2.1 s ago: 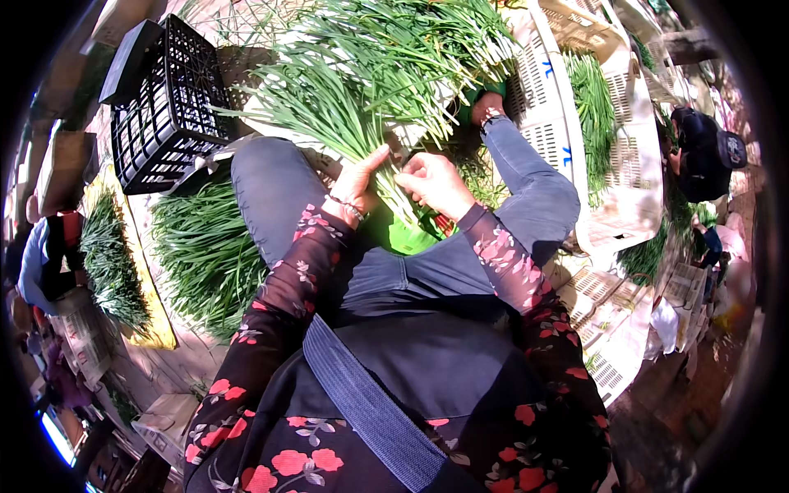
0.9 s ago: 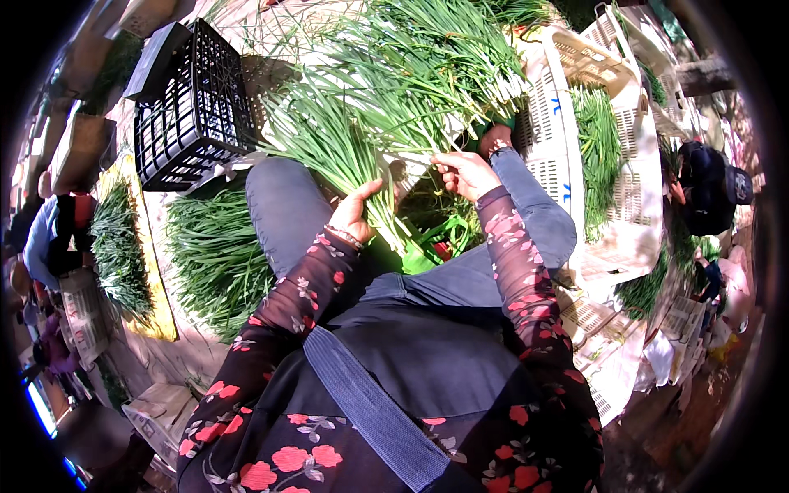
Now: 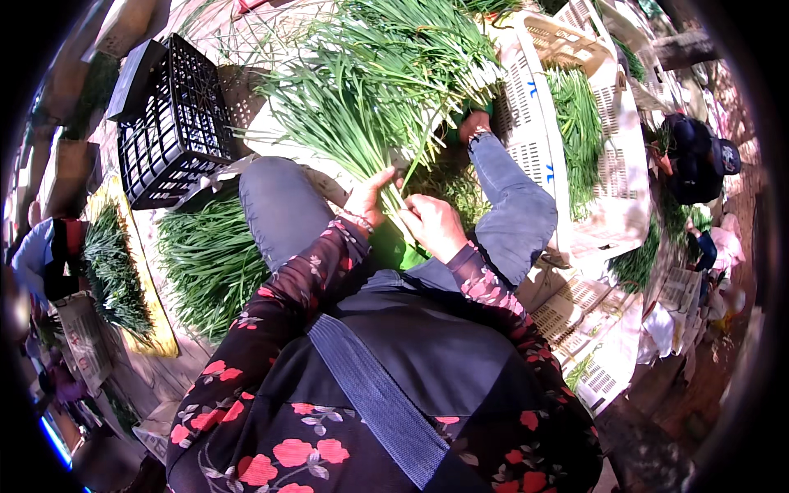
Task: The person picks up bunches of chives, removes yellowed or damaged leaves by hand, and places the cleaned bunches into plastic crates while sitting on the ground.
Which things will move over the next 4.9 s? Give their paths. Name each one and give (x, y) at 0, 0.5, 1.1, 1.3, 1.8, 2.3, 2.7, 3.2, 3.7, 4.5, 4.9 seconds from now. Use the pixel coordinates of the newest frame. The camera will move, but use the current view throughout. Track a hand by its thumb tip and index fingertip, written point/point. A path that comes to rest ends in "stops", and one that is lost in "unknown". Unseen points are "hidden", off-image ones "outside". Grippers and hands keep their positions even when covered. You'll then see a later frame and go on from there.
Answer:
bunch of green chives: (349, 136) (349, 134) (328, 130) (339, 131) (342, 132) (319, 125) (299, 110) (332, 127) (344, 125) (350, 124) (331, 116)
left hand: (390, 169)/(394, 173) (382, 167)/(388, 167) (363, 155)/(368, 151) (377, 159)/(384, 158) (341, 173)/(389, 174) (364, 140)/(366, 131) (343, 127)/(347, 124) (374, 144)/(386, 147) (382, 147)/(388, 149) (387, 145)/(395, 145) (358, 135)/(368, 134)
right hand: (402, 212)/(410, 207) (410, 183)/(400, 194) (481, 186)/(501, 171) (376, 217)/(391, 198) (373, 187)/(365, 197) (449, 168)/(428, 177) (440, 137)/(445, 131) (418, 174)/(426, 173) (442, 249)/(446, 244) (408, 168)/(412, 163) (436, 211)/(439, 206)

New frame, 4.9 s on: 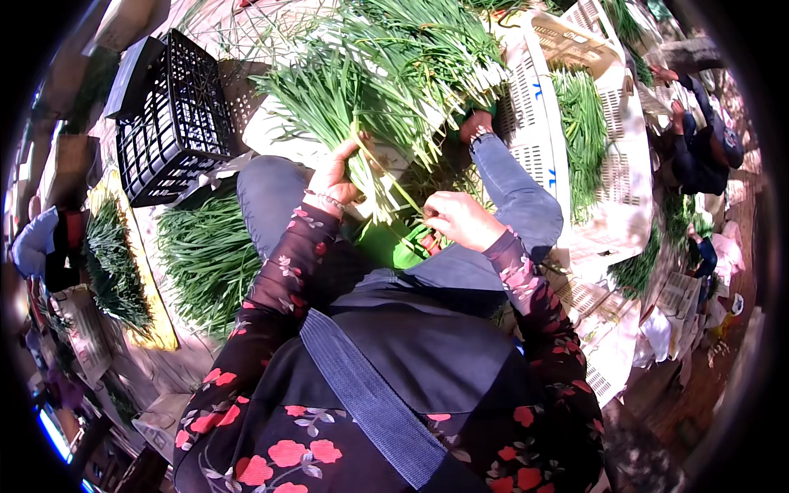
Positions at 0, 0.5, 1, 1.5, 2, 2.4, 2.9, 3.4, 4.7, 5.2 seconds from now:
bunch of green chives: (330, 117) (312, 116) (289, 117) (271, 114) (338, 116) (315, 122) (337, 125) (329, 124) (294, 117) (330, 129)
left hand: (358, 137)/(368, 136) (330, 132)/(347, 125) (308, 134)/(327, 124) (324, 127)/(327, 123) (361, 141)/(375, 132) (353, 144)/(354, 140) (375, 153)/(381, 158) (368, 152)/(374, 155) (329, 142)/(343, 132) (354, 157)/(370, 153)
right hand: (435, 216)/(438, 211) (393, 120)/(390, 130) (408, 116)/(418, 104) (419, 136)/(411, 147) (385, 199)/(385, 212) (419, 153)/(428, 149) (384, 195)/(394, 192) (413, 169)/(423, 163) (422, 168)/(429, 166) (385, 217)/(392, 222)

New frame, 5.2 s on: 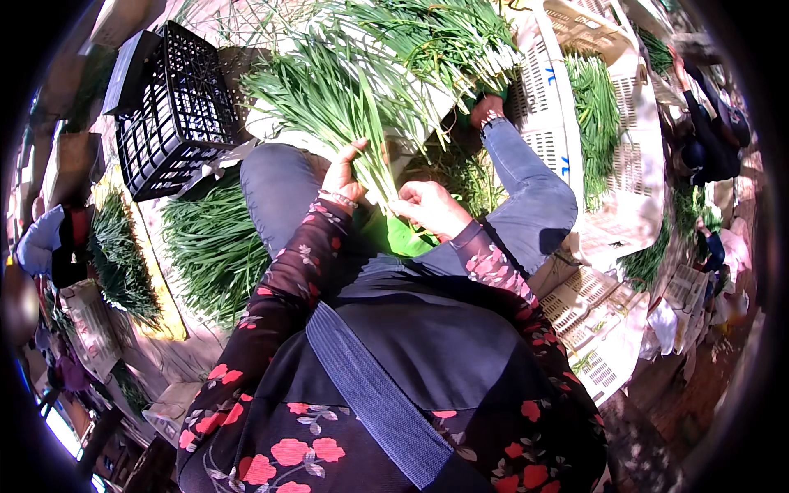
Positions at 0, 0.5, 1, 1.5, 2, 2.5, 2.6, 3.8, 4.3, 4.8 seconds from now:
bunch of green chives: (335, 113) (320, 113) (322, 116) (328, 121) (280, 108) (293, 117) (306, 122) (276, 115) (307, 135) (320, 134)
left hand: (362, 142)/(378, 138) (349, 143)/(355, 142) (347, 142)/(360, 139) (361, 148)/(369, 146) (296, 138)/(319, 109) (319, 148)/(332, 134) (337, 154)/(347, 151) (295, 142)/(316, 120) (339, 156)/(351, 155) (333, 154)/(347, 147)
right hand: (394, 204)/(401, 209) (421, 152)/(428, 152) (415, 167)/(415, 164) (388, 171)/(391, 170) (445, 187)/(448, 178) (416, 151)/(416, 150) (404, 174)/(407, 169) (440, 139)/(442, 145) (412, 170)/(418, 171) (393, 182)/(390, 176)

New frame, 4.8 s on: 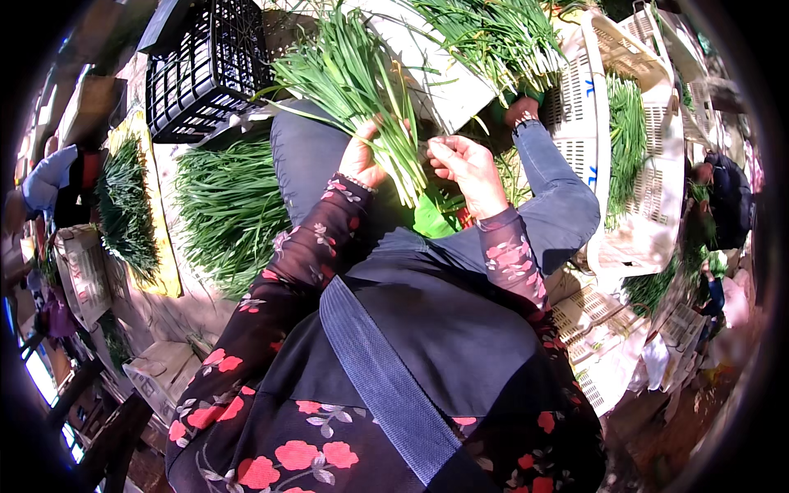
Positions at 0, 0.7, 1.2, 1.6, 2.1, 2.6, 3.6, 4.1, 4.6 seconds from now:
bunch of green chives: (360, 99) (348, 81) (359, 88) (358, 73) (368, 73) (355, 68) (362, 78) (371, 59) (359, 11)
left hand: (371, 120)/(385, 116) (384, 103)/(394, 103) (388, 110)/(396, 110) (388, 114)/(394, 114) (392, 113)/(402, 114) (380, 86)/(390, 87) (376, 90)/(398, 90) (397, 97)/(404, 93) (389, 87)/(396, 84)
right hand: (430, 154)/(426, 149) (435, 147)/(442, 142) (424, 184)/(429, 185) (463, 148)/(469, 151) (459, 114)/(456, 116) (486, 149)/(484, 144) (409, 141)/(410, 133) (400, 126)/(406, 104) (372, 75)/(372, 43)

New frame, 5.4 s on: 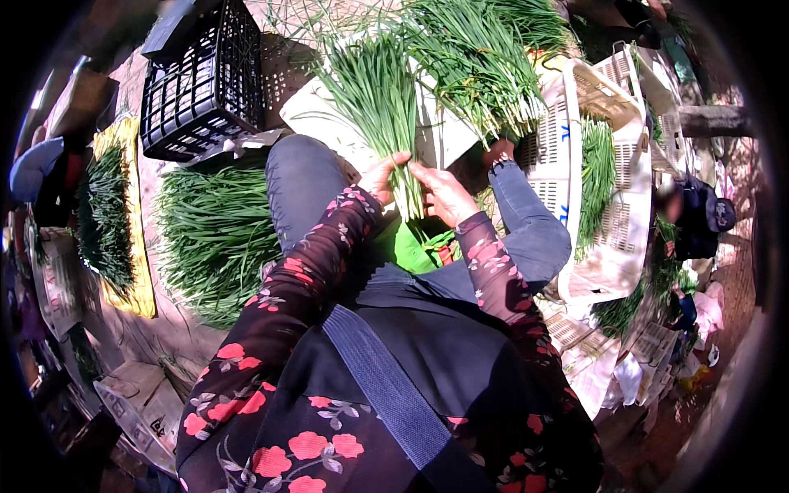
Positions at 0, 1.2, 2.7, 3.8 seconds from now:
bunch of green chives: (382, 117) (419, 102) (293, 224) (310, 212)
left hand: (407, 156)/(412, 158) (423, 149)/(433, 152) (256, 284)/(266, 271) (237, 242)/(257, 211)
right hand: (413, 164)/(409, 173) (433, 199)/(426, 186) (423, 148)/(420, 149) (463, 166)/(461, 167)

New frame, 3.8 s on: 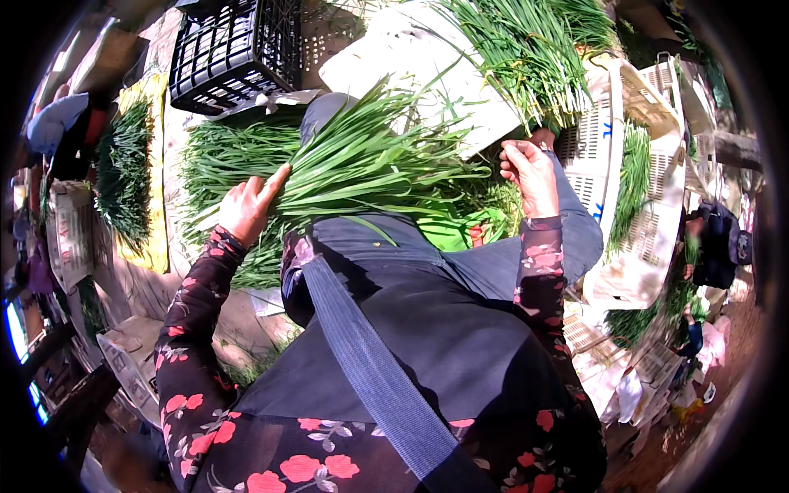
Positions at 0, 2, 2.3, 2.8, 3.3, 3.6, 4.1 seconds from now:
bunch of green chives: (343, 173) (321, 187) stops
left hand: (262, 197)/(287, 166) (244, 202)/(267, 179) (247, 202)/(270, 180) stops
right hand: (507, 144)/(505, 146) (401, 118)/(403, 112) (412, 126)/(395, 114) (447, 92)/(451, 79) (378, 128)/(375, 126) (385, 143)/(380, 135) (390, 132)/(392, 137)

